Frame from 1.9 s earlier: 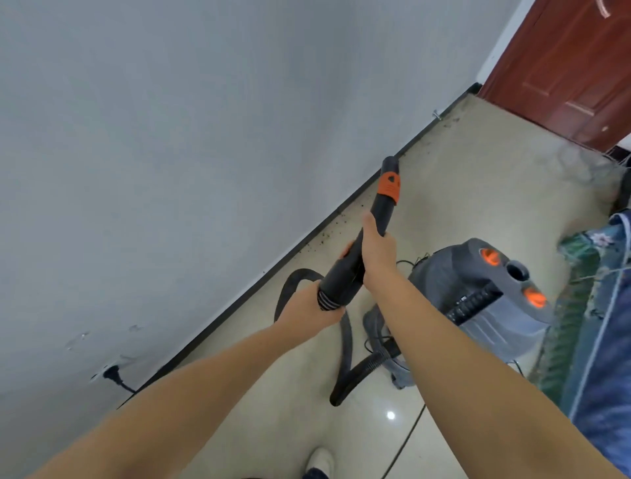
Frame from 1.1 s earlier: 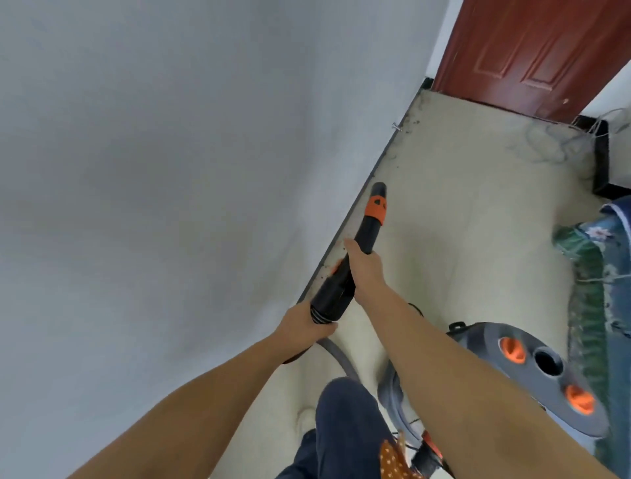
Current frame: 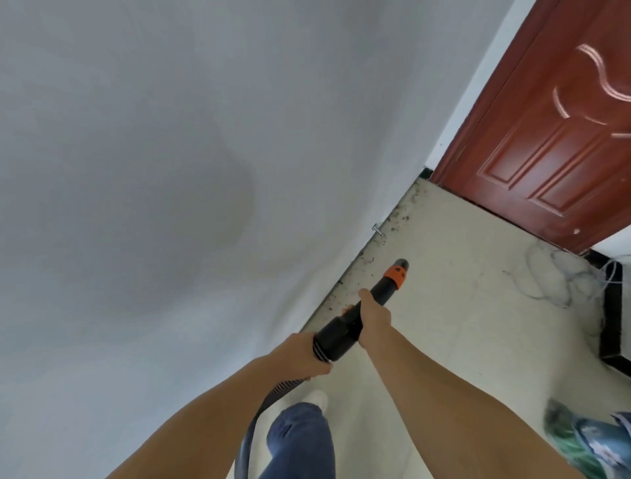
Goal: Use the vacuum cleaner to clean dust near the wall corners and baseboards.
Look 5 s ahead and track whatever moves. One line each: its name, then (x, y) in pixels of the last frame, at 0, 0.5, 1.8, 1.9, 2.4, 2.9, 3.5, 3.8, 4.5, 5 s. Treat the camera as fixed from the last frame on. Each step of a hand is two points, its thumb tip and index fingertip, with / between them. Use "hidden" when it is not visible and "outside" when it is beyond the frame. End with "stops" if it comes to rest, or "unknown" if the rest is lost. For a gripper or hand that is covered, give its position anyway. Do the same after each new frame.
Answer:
black and orange vacuum nozzle with ribbed hose: (361, 312) (407, 245) outside (311, 474) (294, 457) (281, 448) (298, 458) (300, 453) (269, 449) (260, 451)
left hand: (329, 366)/(329, 354) (397, 287)/(394, 281) outside (361, 469)/(355, 475) (326, 449)/(318, 457) (311, 438)/(305, 448) (327, 438)/(321, 444) (329, 434)/(322, 439) (300, 447)/(293, 455) (292, 443)/(286, 452)
right hand: (352, 288)/(356, 302) (396, 228)/(399, 243) outside outside (287, 468)/(290, 463) (270, 463)/(278, 455) (291, 475)/(296, 466) (292, 470)/(298, 461) (257, 459)/(263, 452) (249, 464)/(254, 455)

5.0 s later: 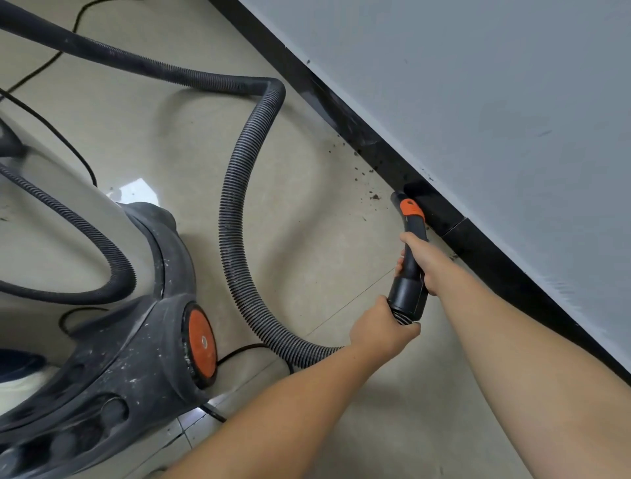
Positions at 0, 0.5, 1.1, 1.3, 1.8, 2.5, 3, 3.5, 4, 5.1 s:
black and orange vacuum nozzle with ribbed hose: (412, 259) (411, 282) (398, 271) (390, 264) (385, 242) (380, 214) (368, 192) (366, 193) (344, 177) (399, 317)
left hand: (416, 322)/(395, 308) (419, 353)/(395, 338) (403, 338)/(382, 325) (396, 330)/(375, 317) (394, 302)/(373, 291) (384, 269)/(365, 261) (376, 243)/(359, 236) (378, 245)/(360, 239) (351, 227)/(336, 220) (391, 397)/(385, 389)
right hand: (394, 238)/(400, 252) (389, 263)/(397, 277) (379, 249)/(387, 265) (371, 244)/(378, 259) (366, 224)/(375, 236) (361, 197)/(369, 210) (351, 176)/(358, 187) (346, 178)/(354, 189) (328, 163)/(334, 173) (390, 289)/(392, 299)

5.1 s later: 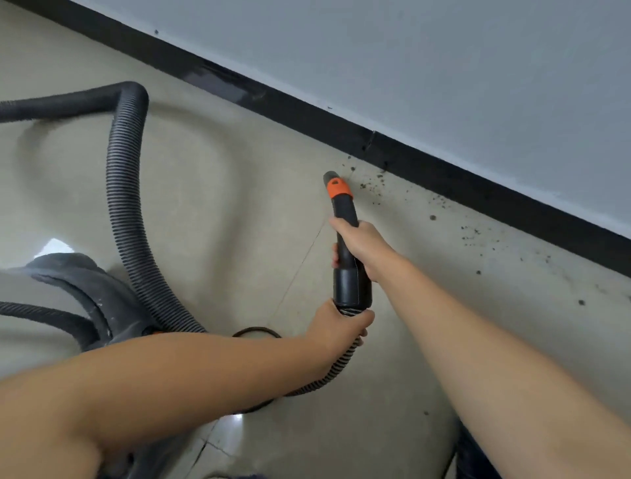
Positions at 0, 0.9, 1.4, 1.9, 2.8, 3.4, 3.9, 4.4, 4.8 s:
black and orange vacuum nozzle with ribbed hose: (348, 245) (399, 291) (397, 271) (387, 260) (413, 238) (399, 224) (391, 215) (416, 251) (388, 235)
left hand: (369, 314)/(362, 311) (407, 371)/(398, 358) (400, 343)/(391, 333) (397, 335)/(387, 322) (428, 308)/(415, 301) (423, 288)/(412, 290) (418, 278)/(407, 279) (444, 321)/(430, 321) (414, 299)/(404, 299)
right hand: (330, 224)/(336, 232) (383, 264)/(386, 277) (383, 244)/(385, 258) (370, 236)/(374, 250) (396, 211)/(399, 231) (378, 199)/(383, 218) (368, 191)/(374, 211) (392, 221)/(396, 243) (365, 208)/(371, 230)

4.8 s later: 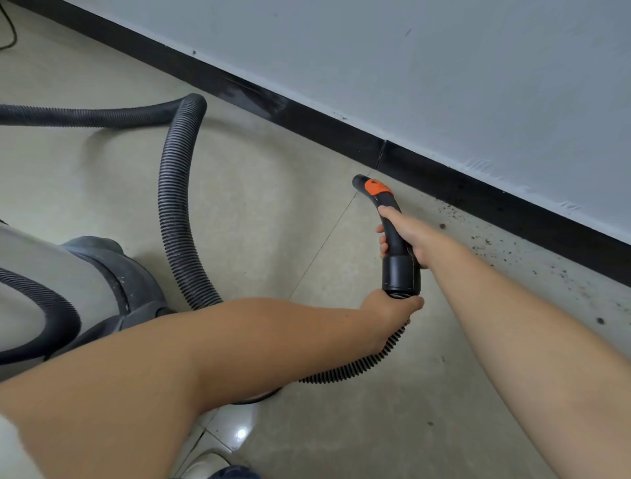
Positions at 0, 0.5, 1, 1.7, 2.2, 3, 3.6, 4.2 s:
black and orange vacuum nozzle with ribbed hose: (395, 236) (385, 242) (381, 217) (449, 313) (464, 292) (459, 278) (450, 266) (472, 347)
left hand: (420, 300)/(409, 300) (410, 307)/(402, 307) (406, 273)/(397, 275) (449, 399)/(439, 383) (457, 365)/(448, 354) (457, 352)/(447, 341) (455, 337)/(442, 327) (465, 447)/(458, 434)
right hand: (374, 210)/(379, 232) (362, 216)/(367, 236) (359, 193)/(364, 210) (441, 282)/(439, 299) (458, 261)/(453, 279) (448, 248)/(446, 268) (436, 234)/(435, 255) (463, 314)/(456, 331)

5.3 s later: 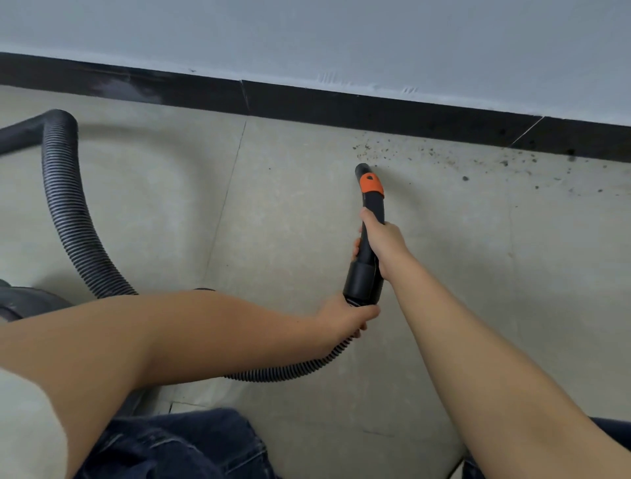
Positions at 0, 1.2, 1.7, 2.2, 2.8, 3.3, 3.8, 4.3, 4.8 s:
black and orange vacuum nozzle with ribbed hose: (370, 238) (384, 208) (390, 200) (377, 185) (379, 202) (416, 221) (404, 252) (450, 243) (462, 231)
left hand: (379, 308)/(371, 300) (395, 272)/(387, 268) (400, 263)/(392, 259) (392, 245)/(383, 243) (387, 265)/(378, 262) (411, 286)/(400, 279) (403, 325)/(393, 322) (442, 309)/(429, 303) (470, 301)/(459, 295)
right hand: (358, 213)/(360, 229) (373, 185)/(375, 200) (380, 178)/(382, 194) (362, 163)/(365, 179) (371, 180)/(372, 196) (410, 195)/(412, 212) (399, 226)/(398, 243) (452, 218)/(451, 235) (452, 207)/(451, 223)

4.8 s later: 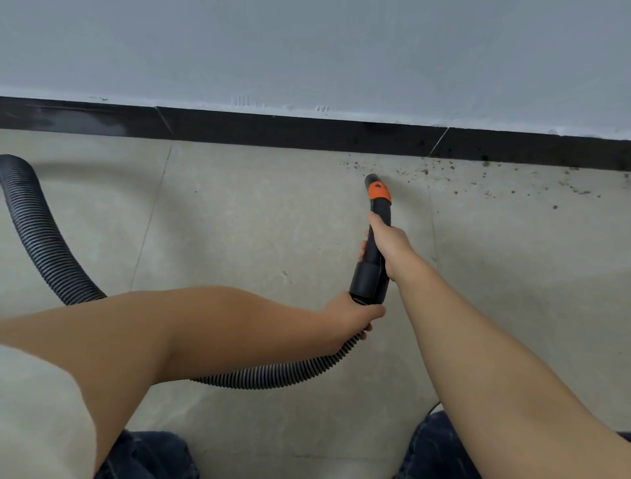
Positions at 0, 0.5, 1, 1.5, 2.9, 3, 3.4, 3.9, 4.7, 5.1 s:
black and orange vacuum nozzle with ribbed hose: (375, 241) (376, 232) (365, 225) (370, 214) (393, 228) (393, 228) (419, 234) (438, 223) (446, 223) (471, 264)
left hand: (383, 309)/(376, 305) (385, 298)/(377, 293) (374, 289)/(366, 284) (380, 275)/(372, 271) (397, 292)/(387, 288) (396, 291)/(387, 287) (413, 294)/(402, 288) (450, 284)/(438, 283) (458, 287)/(442, 283) (468, 332)/(454, 325)
right hand: (365, 218)/(368, 233) (367, 209)/(369, 224) (355, 203)/(357, 219) (360, 191)/(362, 207) (386, 204)/(389, 221) (385, 204)/(388, 220) (419, 210)/(419, 226) (425, 199)/(427, 216) (433, 201)/(434, 216) (464, 238)/(463, 257)

